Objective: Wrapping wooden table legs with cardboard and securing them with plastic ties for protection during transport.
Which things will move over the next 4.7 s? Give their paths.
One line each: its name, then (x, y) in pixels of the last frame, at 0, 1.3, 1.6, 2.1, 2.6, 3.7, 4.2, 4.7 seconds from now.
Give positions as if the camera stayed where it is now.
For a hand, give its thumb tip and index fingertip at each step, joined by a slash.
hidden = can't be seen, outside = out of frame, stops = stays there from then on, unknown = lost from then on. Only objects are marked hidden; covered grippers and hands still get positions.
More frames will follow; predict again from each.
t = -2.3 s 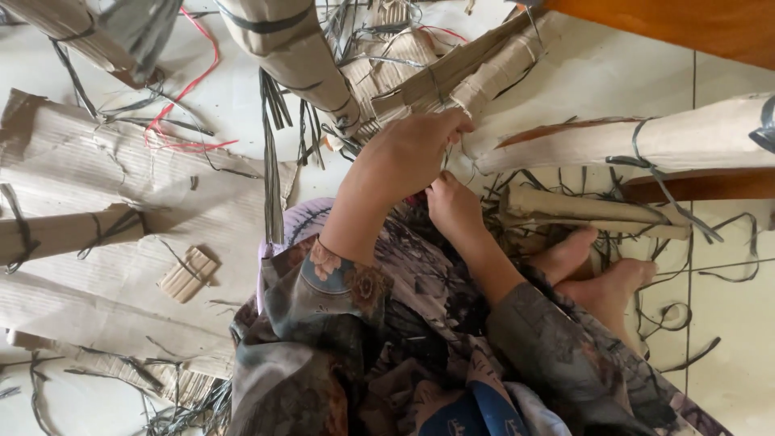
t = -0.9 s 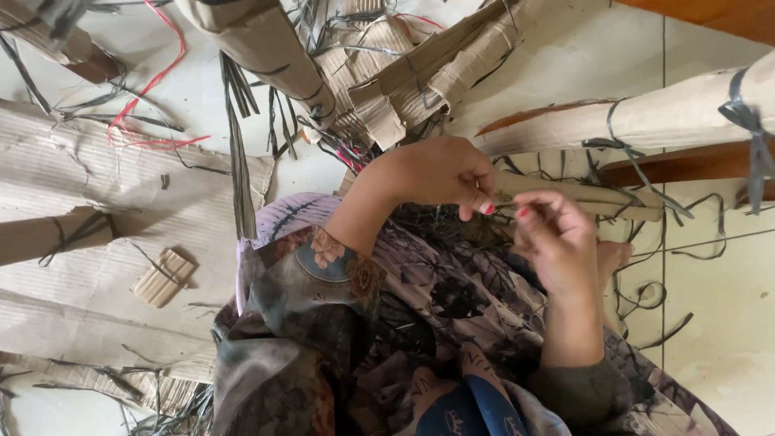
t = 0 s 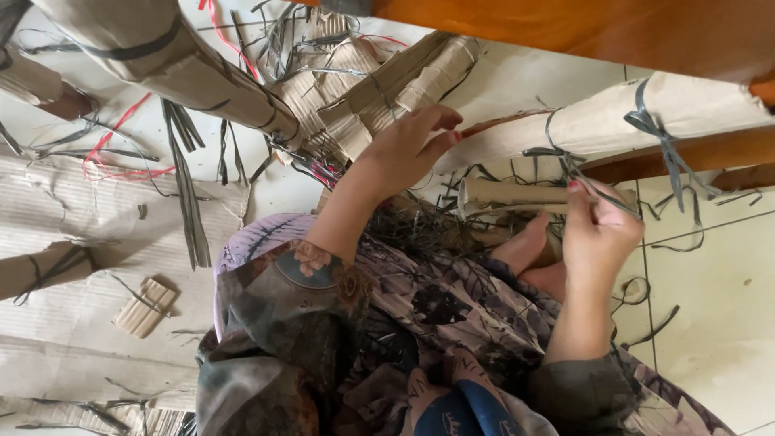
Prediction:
dark grey plastic tie: (551, 178) (489, 192) (489, 188) (500, 175) (502, 171) (495, 147) stops
left hand: (454, 137)/(459, 121) (486, 178)/(514, 187) (493, 177)/(516, 173) (494, 163)/(512, 147) (510, 155)/(516, 135) (447, 110)/(464, 149) (456, 130)/(476, 155) (503, 158)/(509, 157)
right hand: (576, 187)/(576, 176) (485, 202)/(482, 201) (489, 199)/(494, 191) (489, 181)/(484, 188) (490, 175)/(486, 178) (533, 170)/(534, 173) (556, 140)/(565, 122) (540, 172)/(544, 174)

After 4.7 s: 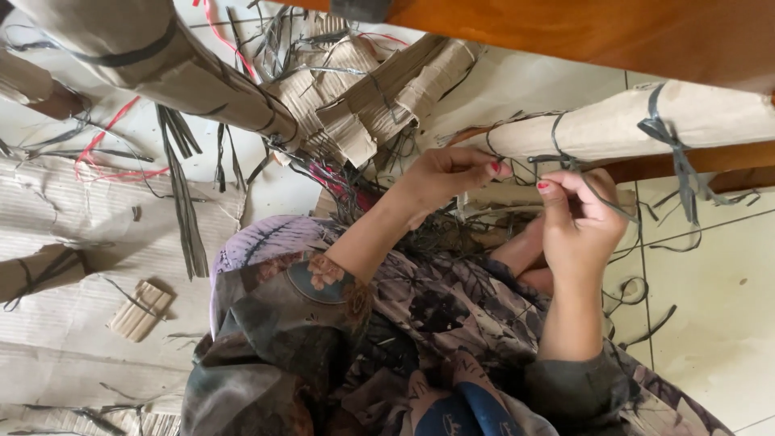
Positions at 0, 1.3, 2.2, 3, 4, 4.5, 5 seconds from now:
dark grey plastic tie: hidden hidden hidden hidden (440, 206) (462, 200) (450, 184)
left hand: (502, 161)/(507, 159) (491, 175)/(493, 165) (480, 167)/(490, 165) (475, 146)/(479, 142) (423, 193)/(428, 189) (432, 194)/(434, 214) (417, 155)/(425, 174)
right hand: (539, 175)/(543, 177) (503, 165)/(509, 163) (500, 170)/(501, 167) (543, 161)/(538, 167) (449, 212)/(454, 207) (492, 202)/(485, 207) (492, 225)/(489, 231)

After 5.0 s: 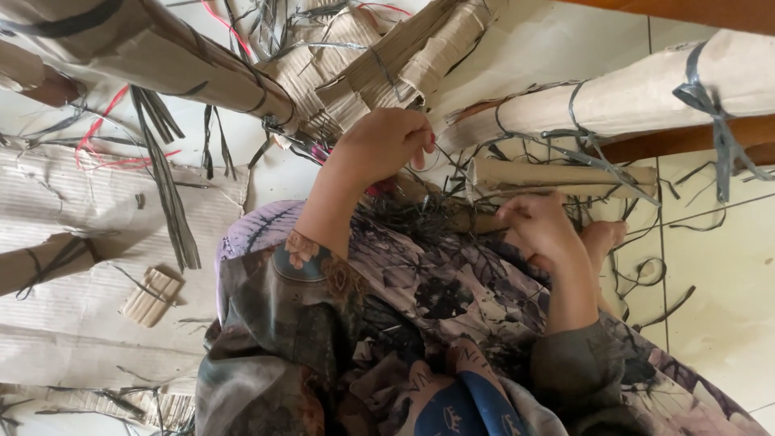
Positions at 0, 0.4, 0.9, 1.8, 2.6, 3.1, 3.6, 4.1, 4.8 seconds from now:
dark grey plastic tie: (458, 166) (492, 174) (463, 171) (506, 147) (462, 159) (465, 186) (473, 174) (463, 160) (466, 145)
left hand: (422, 135)/(431, 156) (409, 116)/(419, 136) (432, 135)/(443, 163) (455, 105)/(492, 70) (430, 170)/(433, 175) (466, 171)/(492, 184) (469, 167)/(479, 166) (457, 136)/(469, 126) (423, 99)/(416, 116)
right hand: (502, 207)/(499, 214) (571, 223)/(556, 226) (478, 204)/(481, 207) (539, 145)/(549, 169) (479, 164)/(479, 154) (469, 198)/(460, 187) (466, 181)/(481, 171) (468, 168)/(472, 159) (469, 182)/(466, 182)

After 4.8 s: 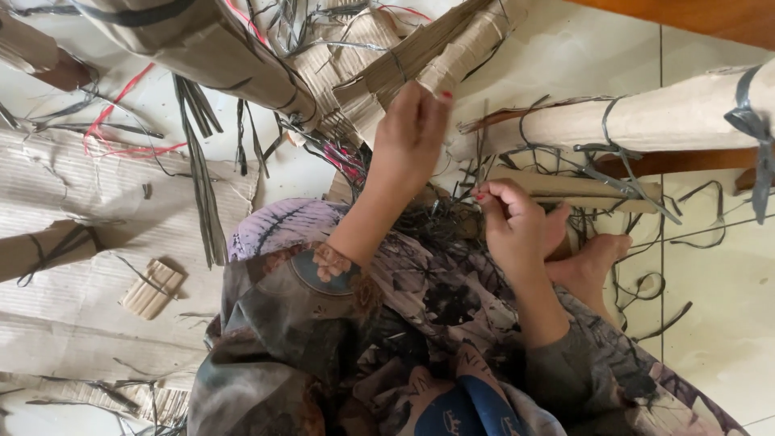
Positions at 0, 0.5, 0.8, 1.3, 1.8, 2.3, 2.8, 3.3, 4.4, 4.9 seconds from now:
dark grey plastic tie: (481, 151) (481, 147) (468, 142) (456, 133) (486, 145) stops
left hand: (445, 104)/(435, 120) (472, 175)/(486, 178) (432, 115)/(450, 140) (426, 89)/(442, 111) (471, 138)/(479, 162) (493, 160)/(493, 156) (495, 164)/(490, 153) (489, 167)/(488, 155) (477, 151)/(481, 152) (480, 157)/(489, 149)
right hand: (482, 189)/(479, 188) (487, 192)/(483, 191) (490, 195)/(490, 192) (478, 197)/(473, 202) (525, 159)/(522, 166) (502, 195)/(501, 205) (500, 197)/(491, 205) (494, 158)/(492, 171) (498, 157)/(504, 160) (494, 157)/(502, 156)

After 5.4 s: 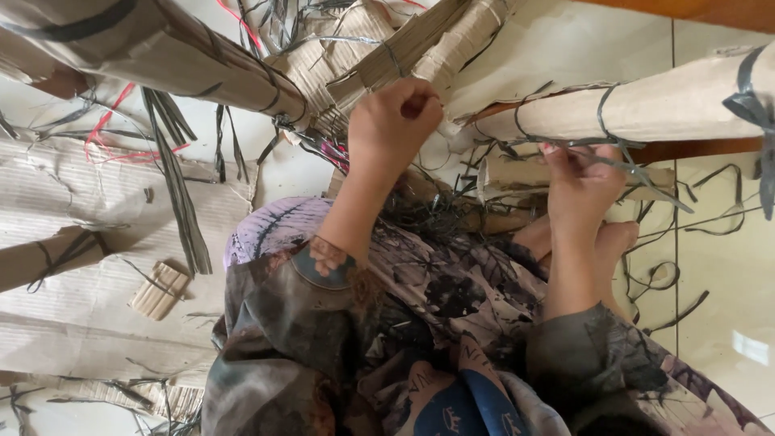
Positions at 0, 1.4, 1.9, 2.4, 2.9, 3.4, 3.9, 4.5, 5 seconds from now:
dark grey plastic tie: hidden hidden hidden (415, 157) (415, 157) (413, 165) (456, 155) (465, 175) (504, 148)
left hand: (434, 102)/(435, 103) (403, 130)/(406, 152) (416, 162)/(415, 158) (410, 78)/(441, 83) (424, 84)/(385, 34) (421, 112)/(432, 97) (421, 131)/(432, 158) (388, 84)/(396, 114) (439, 110)/(455, 99)
right hand: (553, 144)/(554, 151) (552, 182)/(541, 189) (477, 200)/(474, 196) (417, 201)/(407, 185) (434, 211)/(432, 201) (419, 195)/(411, 198) (480, 168)/(469, 179) (507, 196)/(503, 199) (544, 169)/(532, 163)

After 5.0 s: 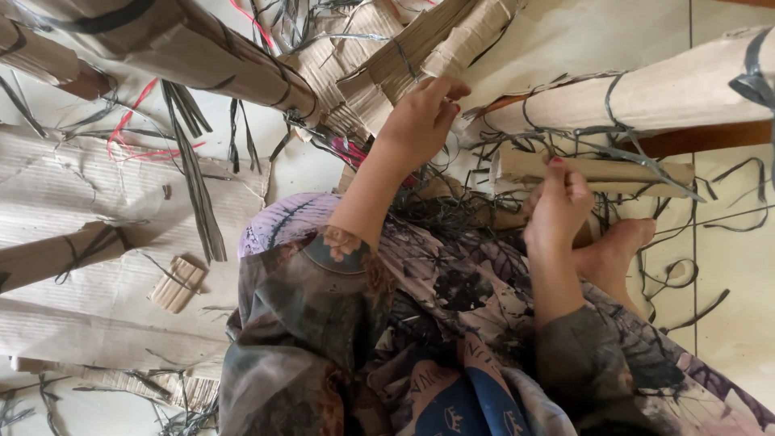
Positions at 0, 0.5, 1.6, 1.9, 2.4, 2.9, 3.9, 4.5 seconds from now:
dark grey plastic tie: (515, 143) (492, 119) (477, 144) (472, 152) (478, 145) (475, 139) (471, 139) (472, 145)
left hand: (449, 105)/(465, 94) (432, 107)/(492, 77) (460, 141)/(457, 143) (467, 150)/(463, 154) (470, 148)/(469, 146) (476, 152)/(476, 148) (462, 148)/(455, 161) (462, 158)/(463, 157)
right hand: (556, 163)/(543, 157) (527, 146)/(528, 162) (494, 151)/(485, 160) (482, 156)/(477, 159) (485, 158)/(479, 161) (472, 159)/(452, 173) (472, 144)/(471, 158) (482, 145)/(479, 165)

